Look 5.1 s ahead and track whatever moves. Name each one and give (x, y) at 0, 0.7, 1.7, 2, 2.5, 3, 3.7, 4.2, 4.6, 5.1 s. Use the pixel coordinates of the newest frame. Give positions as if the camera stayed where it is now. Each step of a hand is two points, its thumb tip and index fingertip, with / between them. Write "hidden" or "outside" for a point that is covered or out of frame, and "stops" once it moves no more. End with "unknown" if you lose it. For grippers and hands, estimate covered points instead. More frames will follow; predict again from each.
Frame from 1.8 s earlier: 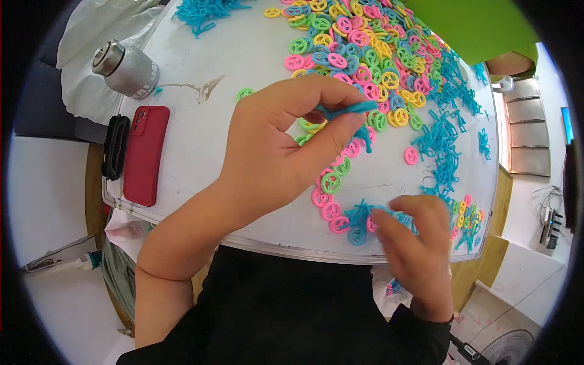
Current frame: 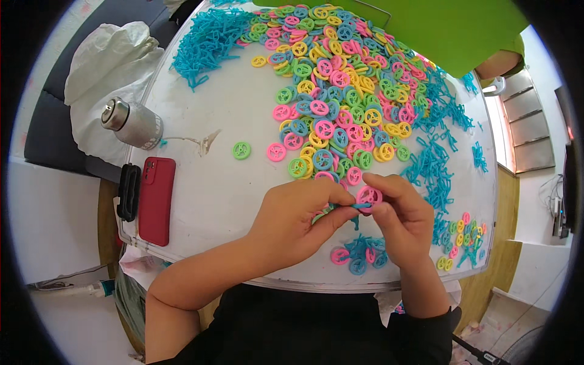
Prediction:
teal toy bicycle frame: (351, 210) (359, 219) (324, 178) (349, 230) (316, 160) (304, 147) (325, 165) (327, 169) (330, 176) (341, 193)
pink toy wheel: (369, 199) (372, 211) (339, 155) (338, 240) (317, 200) (303, 187) (316, 199) (318, 201) (323, 205) hidden
pink toy wheel: (354, 175) (354, 175) (354, 175) (354, 175) (354, 175) (352, 185) (350, 199) (351, 201) (359, 200) (375, 199)
left hand: (345, 215)/(349, 203) (345, 222)/(347, 214) (324, 169)/(317, 163) (344, 219)/(334, 179) (323, 182)/(321, 151) (309, 162)/(303, 139) (325, 179)/(324, 156) (326, 180)/(325, 157) (331, 184)/(330, 166) (342, 203)/(349, 187)
right hand: (369, 203)/(369, 175) (367, 226)/(365, 190) (375, 218)/(369, 209) (358, 244)/(357, 234) (392, 170)/(393, 148) (364, 192)/(363, 171) (353, 207)/(356, 193) (341, 211)/(336, 202) (347, 206)/(342, 194) (378, 203)/(372, 195)

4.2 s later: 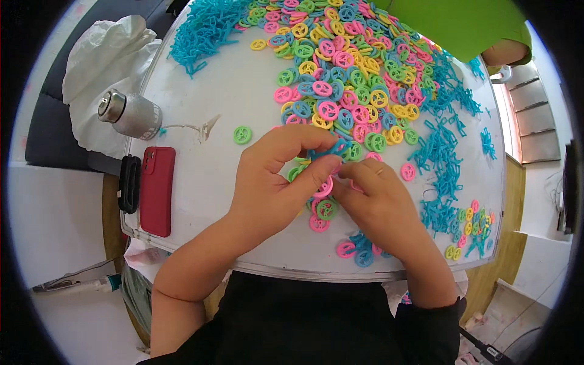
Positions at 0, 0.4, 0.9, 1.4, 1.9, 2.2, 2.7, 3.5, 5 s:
teal toy bicycle frame: (330, 151) (334, 159) (346, 178) (361, 175) (345, 186) (345, 191) (344, 190) (373, 241) (365, 243)
pink toy wheel: (322, 186) (327, 190) hidden hidden hidden hidden hidden hidden (351, 253)
pink toy wheel: (357, 185) (366, 184) (383, 182) (378, 175) (369, 184) (370, 188) (366, 187) (387, 245) (383, 245)
teal toy bicycle frame: hidden hidden hidden hidden hidden hidden hidden (442, 168) (342, 161)
left hand: (330, 163)/(329, 140) (335, 168)/(334, 149) (347, 188)/(354, 171) (347, 196)/(362, 181) (350, 201)/(352, 155) (350, 205)/(351, 172) (350, 209)/(349, 179) (367, 252)/(381, 229) (334, 167)/(339, 148)
right hand: (346, 197)/(341, 187) (353, 191)/(347, 179) (385, 188)/(379, 180) (382, 167)/(377, 167) (370, 200)/(366, 162) (371, 202)/(362, 166) (368, 204)/(358, 173) (439, 176)/(440, 160) (403, 184)/(405, 170)

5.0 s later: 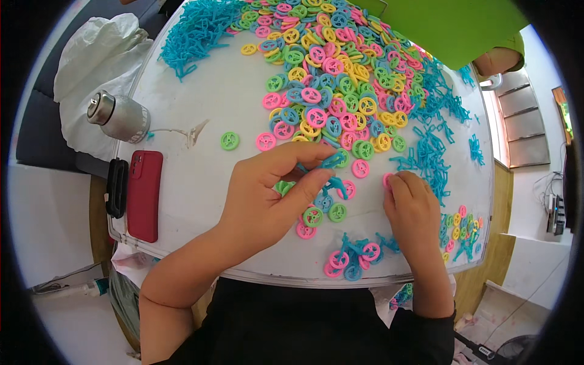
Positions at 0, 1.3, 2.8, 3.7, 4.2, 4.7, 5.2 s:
teal toy bicycle frame: (328, 170) (353, 196) (343, 194) (331, 154) (316, 164) (338, 188) (347, 182)
pink toy wheel: (389, 181) (372, 193) (361, 185) (329, 184) (323, 201) (308, 206) hidden
pink toy wheel: (347, 190) hidden hidden (347, 191) (359, 188) (367, 185) (368, 184)
left hand: (321, 175)/(326, 156) (340, 202)/(348, 189) (341, 200)/(340, 189) (316, 171)/(321, 152) (323, 174)/(323, 155) (342, 206)/(345, 179) (336, 201)/(345, 182)
right hand: (390, 190)/(392, 177) (377, 183)/(369, 185) (383, 195)/(374, 159) (354, 203)/(350, 178) (357, 195)/(359, 180) (370, 186)/(365, 179) (374, 177)/(371, 184)

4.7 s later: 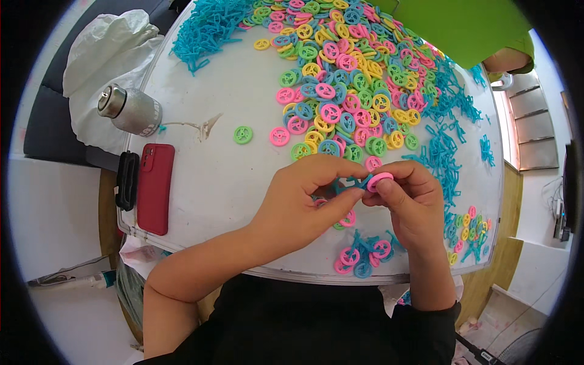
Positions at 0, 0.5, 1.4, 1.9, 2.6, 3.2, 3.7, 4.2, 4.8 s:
teal toy bicycle frame: (351, 184) (360, 178) (345, 191) (367, 249) (345, 241) (345, 241) hidden hidden hidden
pink toy wheel: (320, 202) hidden hidden hidden (328, 250) (328, 250) (328, 250) hidden hidden
pink toy wheel: (380, 182) (380, 181) (370, 188) (381, 249) (359, 239) stops
teal toy bicycle frame: hidden hidden hidden hidden (401, 193) (343, 170) (339, 159) (340, 165) (347, 178)
green toy wheel: (348, 210) (348, 210) (348, 210) (348, 210) (348, 210) (348, 210) (340, 218) (354, 192) (379, 176)
left hand: (354, 202)/(358, 175) (349, 197)/(358, 178) (349, 207)/(348, 172) (361, 258)/(379, 235) (354, 206)/(361, 160) (350, 182)/(344, 141) (328, 170)/(340, 147) (333, 175)/(343, 155) (342, 187)/(353, 168)
right hand: (383, 183)/(378, 175) (387, 174)/(384, 180) (371, 196)/(366, 168) (470, 158)/(473, 129) (412, 183)/(420, 177) (368, 191)/(367, 177) (351, 223)/(358, 213) (361, 197)/(367, 182) (380, 178)/(368, 167)

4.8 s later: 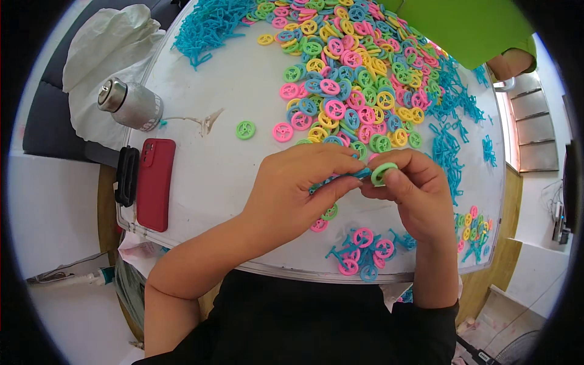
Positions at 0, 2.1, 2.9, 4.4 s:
teal toy bicycle frame: (351, 175) (334, 142) (369, 184) hidden
green toy wheel: (384, 174) (358, 155) (365, 197) hidden
green toy wheel: (329, 212) (330, 211) (381, 175) (360, 238)
left hand: (346, 184)/(357, 166) (320, 146)/(329, 117) (351, 190)/(361, 175) (366, 255)/(382, 232)
right hand: (385, 176)/(372, 165) (334, 216)/(332, 202) (380, 170)/(375, 167) (442, 161)/(445, 147)

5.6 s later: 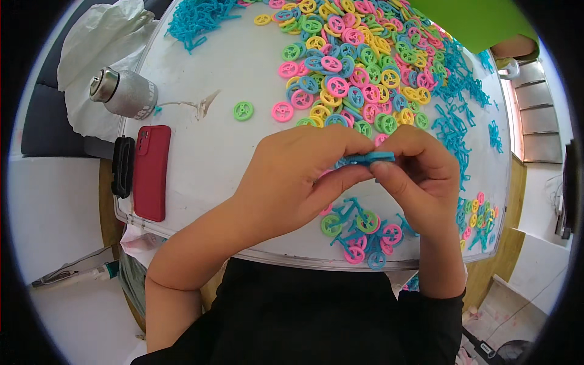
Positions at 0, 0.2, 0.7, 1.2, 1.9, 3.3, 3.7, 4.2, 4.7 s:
teal toy bicycle frame: (365, 160) (348, 128) (320, 110) (356, 150) (369, 162) (354, 172) (341, 124) (335, 119) (362, 144)
pink toy wheel: (327, 181) (327, 181) (333, 168) (389, 146) (389, 150) (366, 162) (329, 166) (321, 155) (343, 183)
pink toy wheel: (381, 141) (381, 141) (381, 141) (381, 141) (381, 141) (381, 141) (374, 145) (365, 150) (382, 149)
left hand: (359, 177)/(365, 150) (342, 140)/(344, 111) (312, 116)/(318, 94) (353, 155)/(357, 136) (358, 172)/(365, 157) (353, 153)/(347, 138) (348, 155)/(343, 115) (334, 134)/(333, 112) (348, 165)/(358, 145)
right hand: (376, 171)/(380, 155) (383, 167)/(385, 144) (346, 179)/(343, 169) (396, 141)/(390, 136) (391, 142)/(390, 145) (358, 191)/(356, 180) (382, 145)/(378, 123) (360, 162)/(364, 149) (388, 138)/(380, 138)

